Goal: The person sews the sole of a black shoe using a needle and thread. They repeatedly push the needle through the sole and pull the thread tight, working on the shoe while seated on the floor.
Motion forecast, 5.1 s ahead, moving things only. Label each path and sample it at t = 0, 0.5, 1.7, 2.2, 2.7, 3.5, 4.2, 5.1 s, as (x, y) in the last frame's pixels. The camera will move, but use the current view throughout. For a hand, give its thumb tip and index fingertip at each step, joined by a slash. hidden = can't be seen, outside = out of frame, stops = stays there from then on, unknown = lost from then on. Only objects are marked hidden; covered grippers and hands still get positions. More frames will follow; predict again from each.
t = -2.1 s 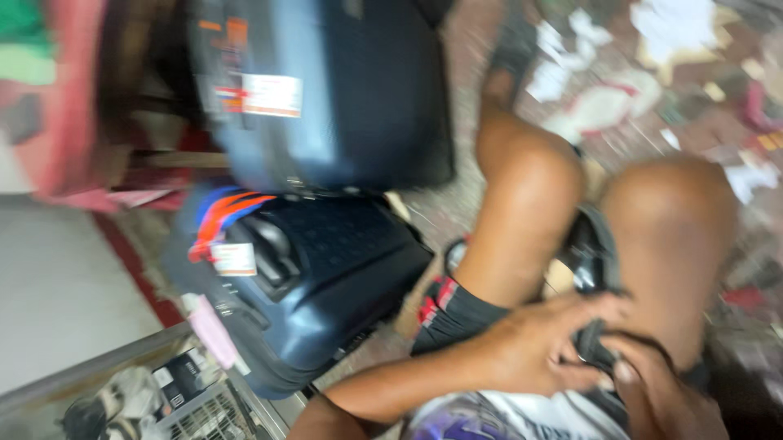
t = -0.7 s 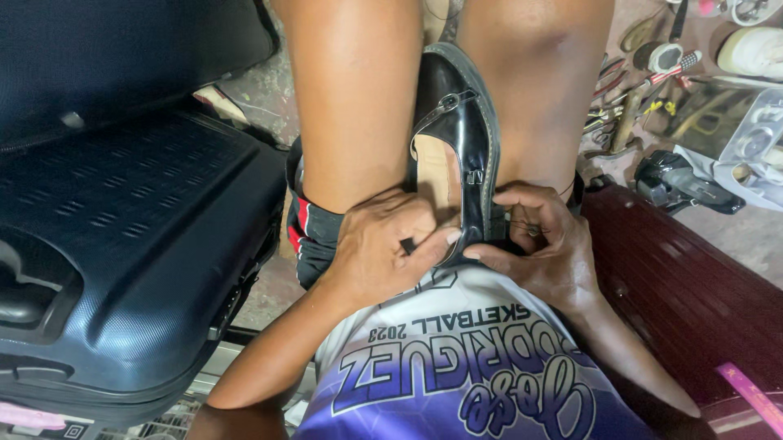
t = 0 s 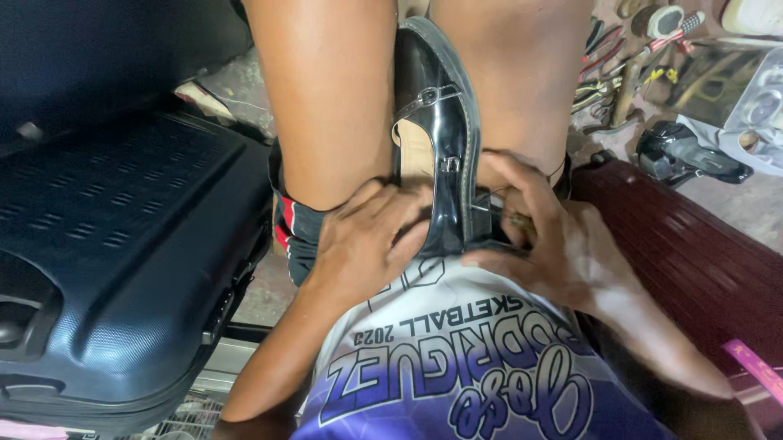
black buckled shoe: (438, 141) (442, 140) (454, 168) (429, 136) (429, 132) (423, 133) (422, 143) (411, 141)
wooden-handled sewing awl: (511, 218) (505, 211) (534, 197) (502, 195) (492, 193) (479, 184) (480, 199) (471, 201)
black thread: (557, 174) (559, 176) (561, 170) (532, 150) (532, 150) (533, 142) (534, 135) (525, 137)
left hand: (424, 225)/(419, 201) (410, 195)/(393, 218) (440, 231)/(411, 228) (432, 209)/(431, 181) (435, 207)/(436, 184) (437, 206)/(423, 204) (230, 197)/(228, 199) (387, 193)/(400, 184)
right hand: (468, 264)/(496, 178) (455, 255)/(489, 185) (517, 195)/(519, 219) (525, 208)/(502, 185) (511, 210)/(479, 187) (446, 243)/(474, 200) (488, 203)/(493, 199) (471, 206)/(477, 200)

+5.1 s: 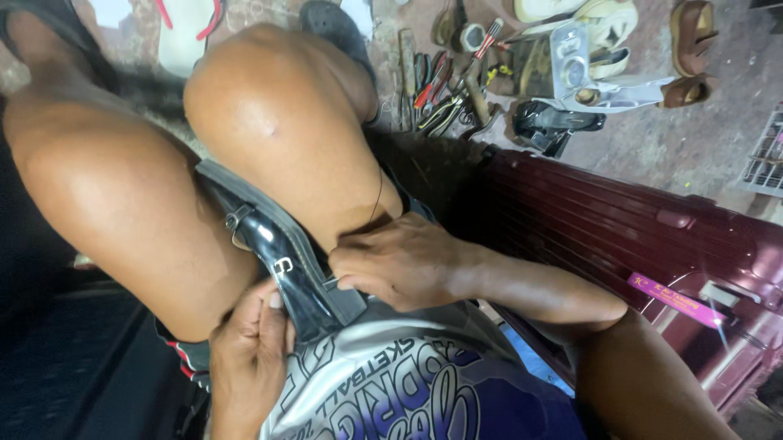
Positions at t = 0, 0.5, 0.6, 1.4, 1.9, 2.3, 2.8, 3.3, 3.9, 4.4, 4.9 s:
black buckled shoe: (275, 248) (275, 240) (278, 239) (274, 271) (263, 235) (281, 239) (267, 236) (278, 232) (268, 244) (284, 232) (281, 235)
wooden-handled sewing awl: (343, 280) (341, 274) hidden hidden hidden (375, 276) (319, 281) (343, 274) (376, 264) (372, 262) (387, 262)
black thread: (378, 198) (376, 194) (377, 194) (372, 236) (383, 219) (393, 204) (381, 221) (368, 240) (356, 222) (365, 214) (371, 215)
left hand: (277, 299)/(290, 282) (297, 302)/(304, 296) (297, 302)/(306, 295) (269, 318)/(257, 302) (337, 292)/(336, 276) (296, 304)/(293, 267) (351, 311)/(290, 233) (357, 314)/(294, 229) (260, 305)/(252, 284) (270, 308)/(262, 331) (319, 305)/(300, 299)
right hand: (343, 286)/(350, 276) (337, 319)/(348, 268) (334, 332)/(351, 264) (381, 255)/(426, 232) (362, 296)/(392, 257) (363, 297)/(363, 277) (343, 277)/(343, 273) unknown

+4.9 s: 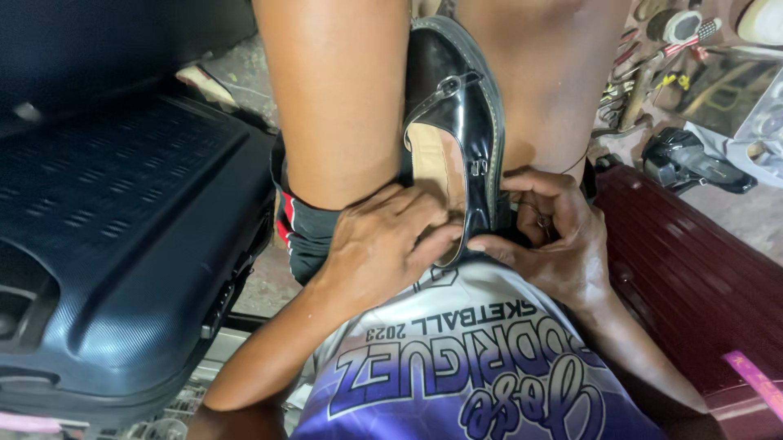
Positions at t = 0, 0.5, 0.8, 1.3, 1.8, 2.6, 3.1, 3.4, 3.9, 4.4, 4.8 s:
wooden-handled sewing awl: (540, 222) (525, 213) (520, 216) (528, 220) (517, 208) (563, 179) (596, 158) (514, 200) (513, 198) (525, 203) (534, 207)
black thread: (569, 167) (566, 165) (369, 203) (574, 164) (574, 168) (588, 150) (560, 161) (566, 161) (576, 161) (576, 161) (373, 194)
left hand: (454, 231)/(437, 216) (426, 214)/(417, 204) (321, 197)/(282, 235) (443, 212)/(439, 190) (427, 189)/(408, 211) (441, 214)/(445, 201) (457, 215)/(455, 181) (455, 212)/(458, 183) (457, 215)/(457, 188) (458, 207)/(461, 179) (310, 198)/(321, 205)
right hand: (473, 239)/(509, 176) (464, 240)/(496, 177) (461, 235)/(498, 177) (485, 258)/(515, 171) (457, 252)/(498, 177) (553, 193)/(536, 222) (611, 191)/(578, 185) (536, 216)/(510, 194) (507, 246)/(515, 189) (488, 203)/(512, 180) (576, 196)/(571, 198)

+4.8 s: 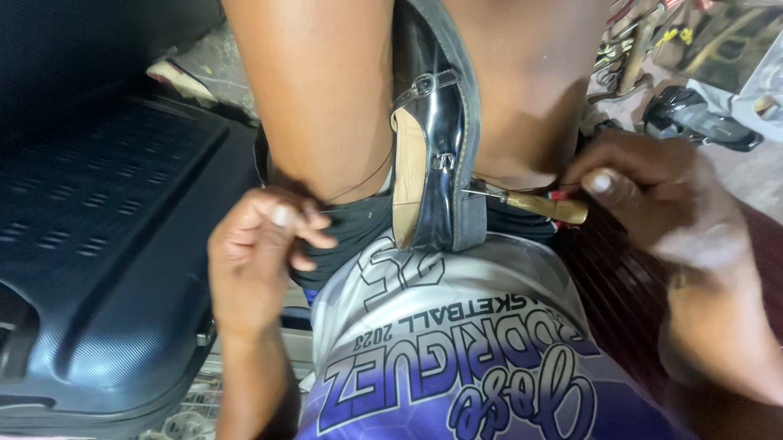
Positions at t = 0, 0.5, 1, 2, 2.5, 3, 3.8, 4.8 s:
wooden-handled sewing awl: (532, 202) (532, 202) (532, 202) (499, 197) (485, 194) (539, 191) (511, 221) hidden
black thread: (361, 196) (329, 182) (338, 180) (375, 160) (376, 161) (517, 188) (505, 192) (532, 160)
left hand: (296, 203)/(309, 209) (411, 220)/(404, 190) (324, 229)/(335, 231) (429, 196)/(443, 185) (426, 201)/(438, 194) (423, 199)/(433, 180) (480, 217)/(482, 201) (483, 249)/(499, 135)
right hand: (573, 190)/(568, 191) (568, 172)/(546, 144) (535, 206)/(544, 193) (494, 198)/(506, 186) (497, 213)/(540, 177) (563, 174)/(610, 198) (506, 238)/(534, 181) (605, 164)/(614, 162)

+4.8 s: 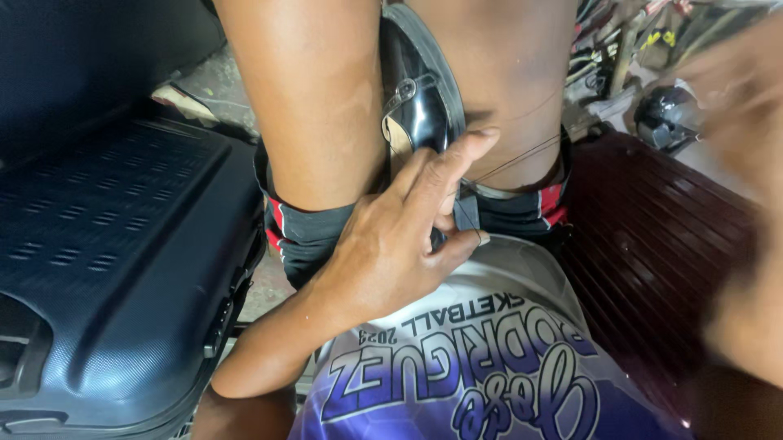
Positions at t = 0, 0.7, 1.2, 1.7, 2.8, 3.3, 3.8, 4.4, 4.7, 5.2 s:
wooden-handled sewing awl: hidden (494, 211) (497, 197) (513, 201) (520, 205) (502, 196) (531, 166) (578, 116) (538, 151) (488, 195)
black thread: (520, 156) (555, 148) (544, 150) (402, 193) (495, 184) (471, 183) (474, 185) (403, 155) (492, 162) (521, 152)
left hand: (476, 246)/(483, 133) (464, 228)/(471, 139) (417, 210)/(397, 214) (392, 212)/(388, 194) (422, 199)/(403, 203) (397, 201)/(384, 206) (433, 202)/(389, 207) (422, 201)/(410, 187) (430, 203)/(424, 180) (429, 202)/(427, 174)
right hand: (592, 157)/(601, 154) (512, 195)/(499, 165) (437, 232)/(475, 157) (445, 220)/(487, 146) (487, 251)/(517, 149) (486, 204)/(498, 193) (554, 177)/(553, 202) (575, 158)/(543, 181) (545, 171)/(524, 162) (507, 198)/(476, 174)

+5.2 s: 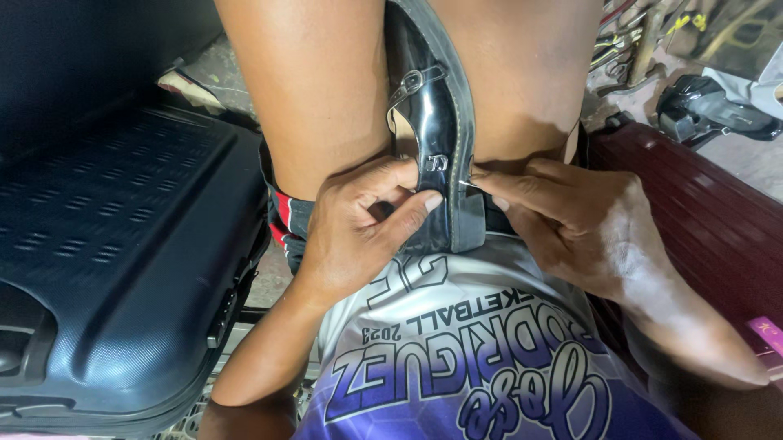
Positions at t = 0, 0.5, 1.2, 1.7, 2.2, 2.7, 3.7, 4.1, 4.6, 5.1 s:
black buckled shoe: (433, 132) (436, 132) (436, 129) (436, 129) (483, 136) (461, 130) (442, 129) (447, 130) (438, 120) (454, 121)
wooden-handled sewing awl: (495, 193) (484, 177) (536, 192) (536, 192) (543, 187) (531, 180) (528, 182) (526, 182) (529, 191) (533, 202)
black thread: (532, 150) (565, 139) (366, 179) (318, 156) (327, 162) (345, 159) (347, 156) (347, 159) (550, 168) (552, 158)
left hand: (434, 200)/(433, 171) (440, 201)/(435, 184) (298, 196)/(307, 193) (352, 206)/(352, 183) (363, 244)/(361, 244) (425, 184)/(429, 153) (443, 193)/(447, 182) (434, 196)/(443, 179) (517, 213)/(524, 177) (477, 213)/(531, 141)
right hand: (516, 196)/(484, 172) (511, 199)/(487, 174) (559, 193)/(542, 177) (589, 167)/(607, 140) (551, 187)/(539, 172) (540, 176)/(518, 172) (489, 187)/(520, 163) (539, 179)/(596, 195) (556, 211)/(599, 202) (522, 230)/(518, 188)

